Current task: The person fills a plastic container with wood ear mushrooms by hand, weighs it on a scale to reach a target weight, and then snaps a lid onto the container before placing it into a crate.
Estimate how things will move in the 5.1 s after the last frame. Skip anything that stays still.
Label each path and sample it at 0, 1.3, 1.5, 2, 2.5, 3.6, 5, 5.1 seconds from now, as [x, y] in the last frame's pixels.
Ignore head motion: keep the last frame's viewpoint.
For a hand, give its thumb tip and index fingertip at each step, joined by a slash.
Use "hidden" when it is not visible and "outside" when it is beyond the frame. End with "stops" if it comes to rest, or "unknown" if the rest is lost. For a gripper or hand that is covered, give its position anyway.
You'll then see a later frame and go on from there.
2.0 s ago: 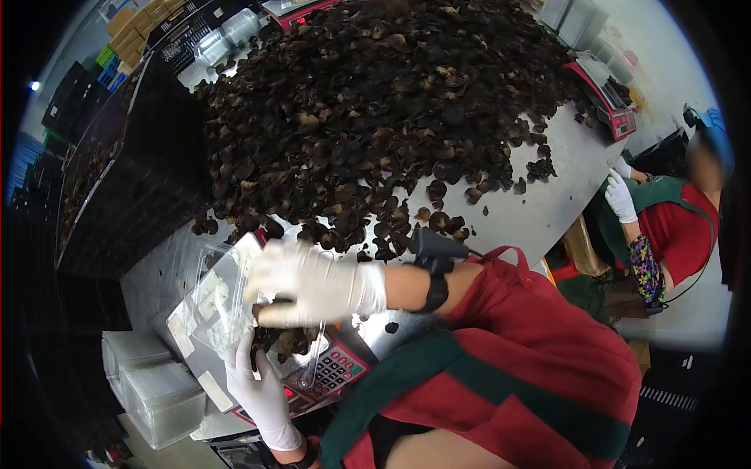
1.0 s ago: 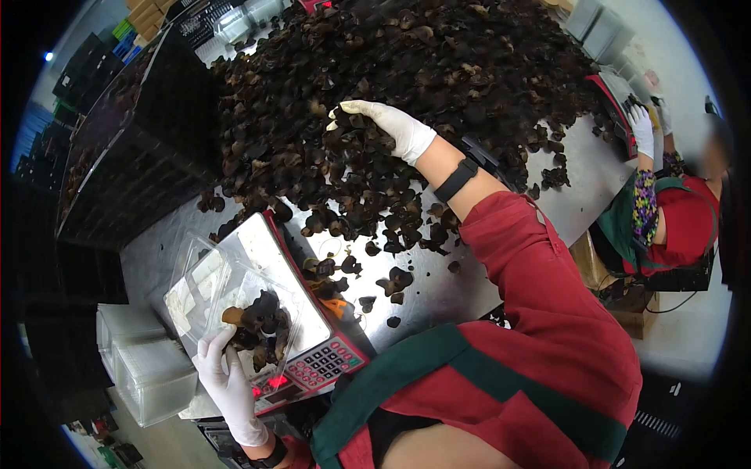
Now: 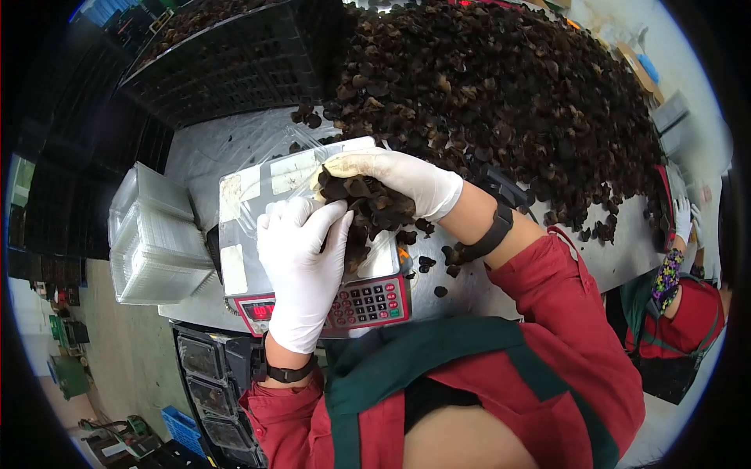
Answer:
clear plastic clamshell container: [329, 217] [329, 217] [329, 217] [315, 225] [315, 214] [331, 231] [342, 218] [342, 218]
large handful of wood ear mushrooms: [367, 199] [338, 206] [338, 207] [331, 225] hidden hidden hidden hidden
left hand: [342, 217]/[338, 208] [311, 222]/[307, 215] [299, 225]/[300, 216] [285, 265]/[275, 232] [336, 272]/[318, 241] [296, 246]/[289, 226] [323, 277]/[316, 238] [323, 281]/[315, 242]
right hand: [333, 164]/[312, 176] [300, 172]/[286, 181] [297, 178]/[283, 185] [335, 223]/[294, 188] [369, 236]/[366, 228] [465, 166]/[458, 167] [448, 176]/[456, 149] [439, 168]/[442, 149]

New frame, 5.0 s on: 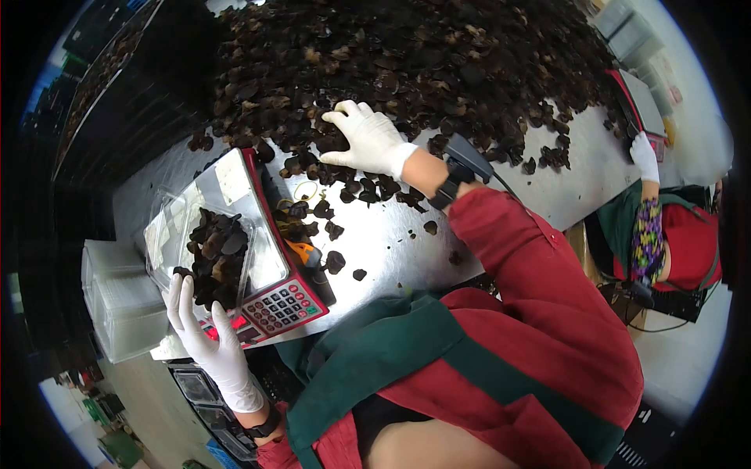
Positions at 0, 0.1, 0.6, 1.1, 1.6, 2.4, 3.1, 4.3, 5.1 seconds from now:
clear plastic clamshell container: [209, 249] [209, 249] [208, 256] [195, 228] [198, 263] [197, 256] [209, 253] [204, 256] [207, 260]
small handful of wood ear mushrooms: [333, 141] [324, 139] [336, 125] [218, 246] hidden hidden hidden hidden hidden
left hand: [209, 305]/[186, 277] [210, 308]/[187, 280] [209, 311]/[198, 274] [190, 290]/[172, 269] [134, 273]/[124, 258] [160, 288]/[139, 263] [207, 322]/[196, 298] [209, 321]/[174, 301] [204, 325]/[182, 308]
right hand: [326, 155]/[330, 122] [319, 149]/[321, 126] [316, 99]/[307, 118] [192, 286]/[176, 264] [257, 193]/[248, 179] [217, 271]/[214, 254] [253, 268]/[246, 255] [249, 251]/[234, 230] [234, 241]/[228, 218]

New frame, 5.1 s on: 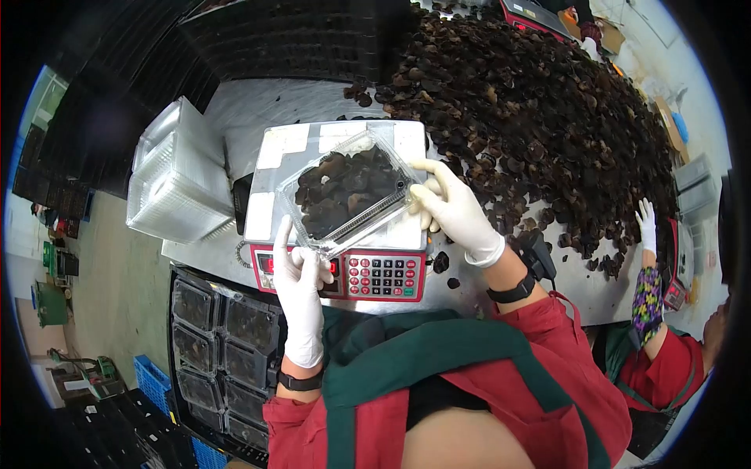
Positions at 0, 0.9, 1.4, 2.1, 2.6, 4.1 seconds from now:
clear plastic clamshell container: [349, 193] [351, 201] [346, 221] [290, 271] [298, 264] [276, 280]
left hand: [311, 249]/[287, 220] [318, 259]/[291, 230] [304, 286]/[275, 254] [278, 331]/[262, 303] [281, 311]/[277, 287] [270, 335]/[251, 302]
right hand: [414, 191]/[405, 171] [421, 192]/[406, 173] [401, 225]/[395, 191] [339, 276]/[323, 238] [347, 276]/[322, 236] [331, 298]/[313, 251]

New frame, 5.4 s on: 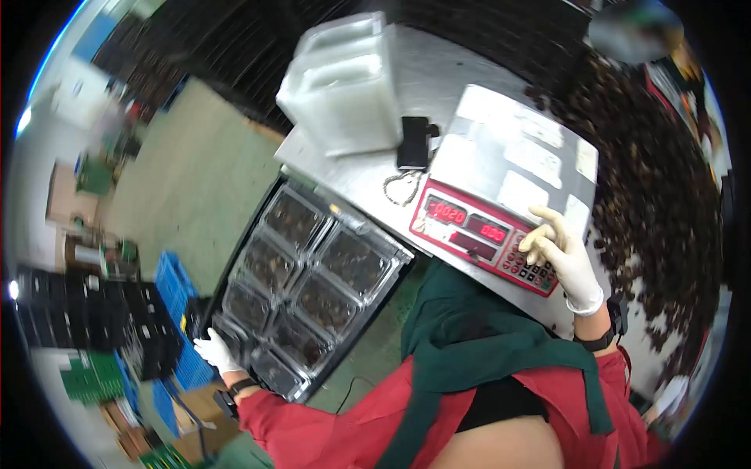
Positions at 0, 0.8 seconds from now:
left hand: [210, 324]/[199, 332] [362, 40]/[352, 40]
right hand: [539, 240]/[530, 212] [626, 317]/[629, 300]

